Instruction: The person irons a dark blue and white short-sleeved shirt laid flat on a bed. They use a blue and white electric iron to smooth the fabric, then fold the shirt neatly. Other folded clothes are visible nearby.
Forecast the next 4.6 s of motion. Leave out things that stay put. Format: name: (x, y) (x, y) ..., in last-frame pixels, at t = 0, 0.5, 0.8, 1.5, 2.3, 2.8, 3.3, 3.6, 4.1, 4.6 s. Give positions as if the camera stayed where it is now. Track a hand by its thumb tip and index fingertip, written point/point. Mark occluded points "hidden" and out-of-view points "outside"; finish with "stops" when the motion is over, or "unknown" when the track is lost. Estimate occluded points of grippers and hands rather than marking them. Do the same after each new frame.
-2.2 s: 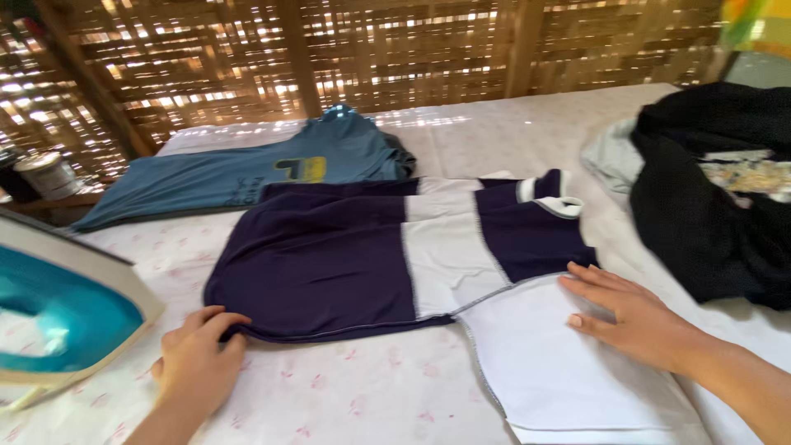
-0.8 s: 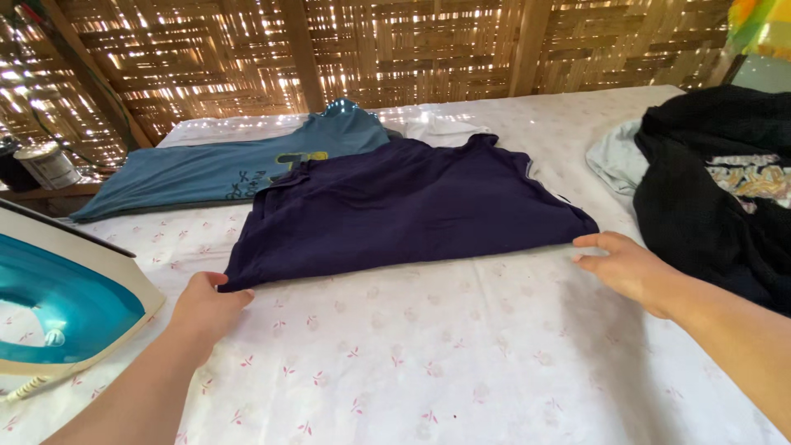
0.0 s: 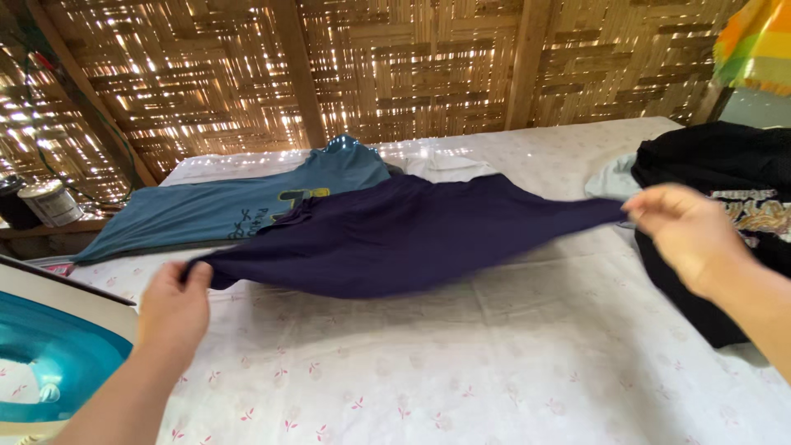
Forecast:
dark blue and white shirt: (408, 232) (410, 283) (428, 331) (461, 383) (468, 402) (450, 421) (430, 390) (435, 384) (479, 400) (494, 400)
left hand: (206, 267)/(198, 268) (180, 294)/(205, 293) (249, 410)/(255, 355) (219, 431)/(204, 411) (238, 444)/(220, 413) (269, 381)/(268, 374) (288, 328)/(288, 306) (369, 296)/(370, 281) (479, 265)/(477, 249) (455, 243)/(454, 242)
right hand: (637, 216)/(630, 211) (665, 242)/(647, 229) (630, 353)/(631, 345) (670, 354)/(674, 312) (662, 381)/(644, 329) (598, 327)/(601, 323) (510, 314)/(510, 288) (509, 311)/(508, 281) (537, 272)/(532, 245) (552, 241)/(537, 225)

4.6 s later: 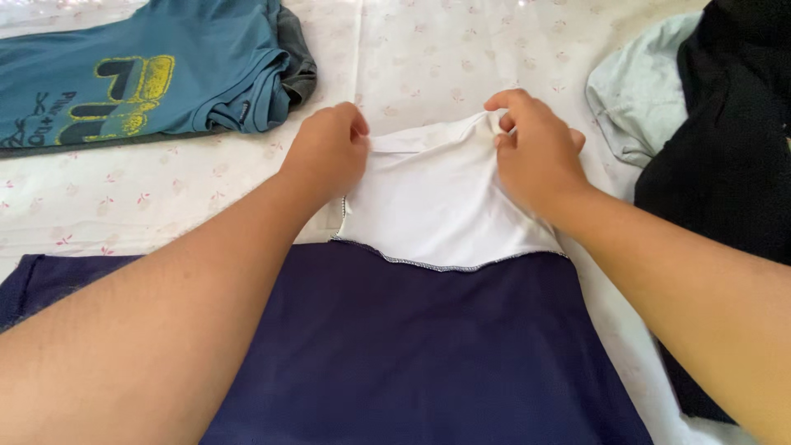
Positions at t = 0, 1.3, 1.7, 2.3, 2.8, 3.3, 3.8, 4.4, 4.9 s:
dark blue and white shirt: (377, 352) (312, 345) (267, 362) (250, 365) (315, 355) (379, 368) (386, 363) (292, 352) (274, 362)
left hand: (361, 136)/(362, 134) (90, 247)/(78, 221) (6, 254)/outside (22, 264)/outside (362, 293)/(343, 219) (488, 254)/(534, 236) (529, 246)/(544, 188) (75, 285)/(36, 246) (74, 290)/(24, 242)
right hand: (506, 142)/(490, 113) (361, 222)/(354, 171) (288, 238)/(289, 224) (417, 270)/(430, 226) (558, 227)/(566, 224) (551, 295)/(572, 282) (582, 327)/(615, 324) (413, 264)/(428, 209) (247, 296)/(269, 235)

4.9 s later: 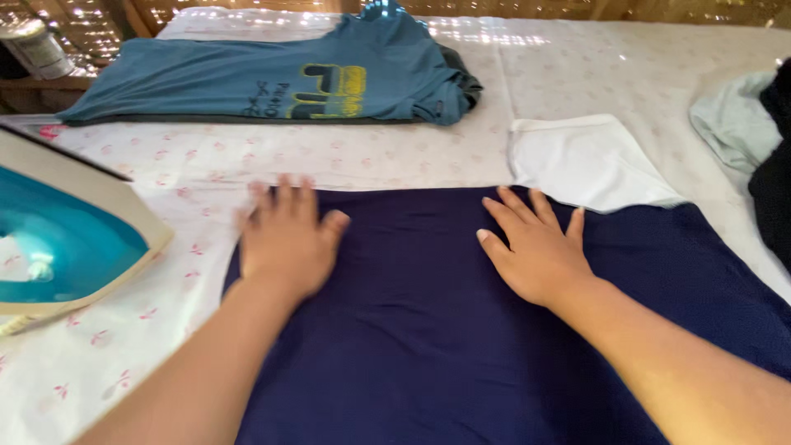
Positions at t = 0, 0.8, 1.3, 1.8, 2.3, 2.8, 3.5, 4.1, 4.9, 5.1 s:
blue and white electric iron: (62, 229) (62, 229) outside (214, 214) (244, 204) (247, 202) (284, 222) (310, 216) (347, 215) (335, 230)
left hand: (341, 215)/(301, 174) (66, 281)/(62, 296) outside (210, 175)/(187, 142) (262, 150)/(230, 150) (279, 130)/(231, 135) (326, 175)/(290, 170) (357, 167)/(320, 161) (410, 168)/(351, 158) (399, 185)/(336, 179)
right hand: (478, 238)/(486, 196) (251, 282)/(256, 209) (282, 266)/(297, 198) (379, 255)/(398, 199) (425, 260)/(440, 201) (485, 245)/(498, 192) (491, 247)/(516, 189) (552, 253)/(559, 197) (576, 248)/(588, 197) (578, 246)/(590, 196)

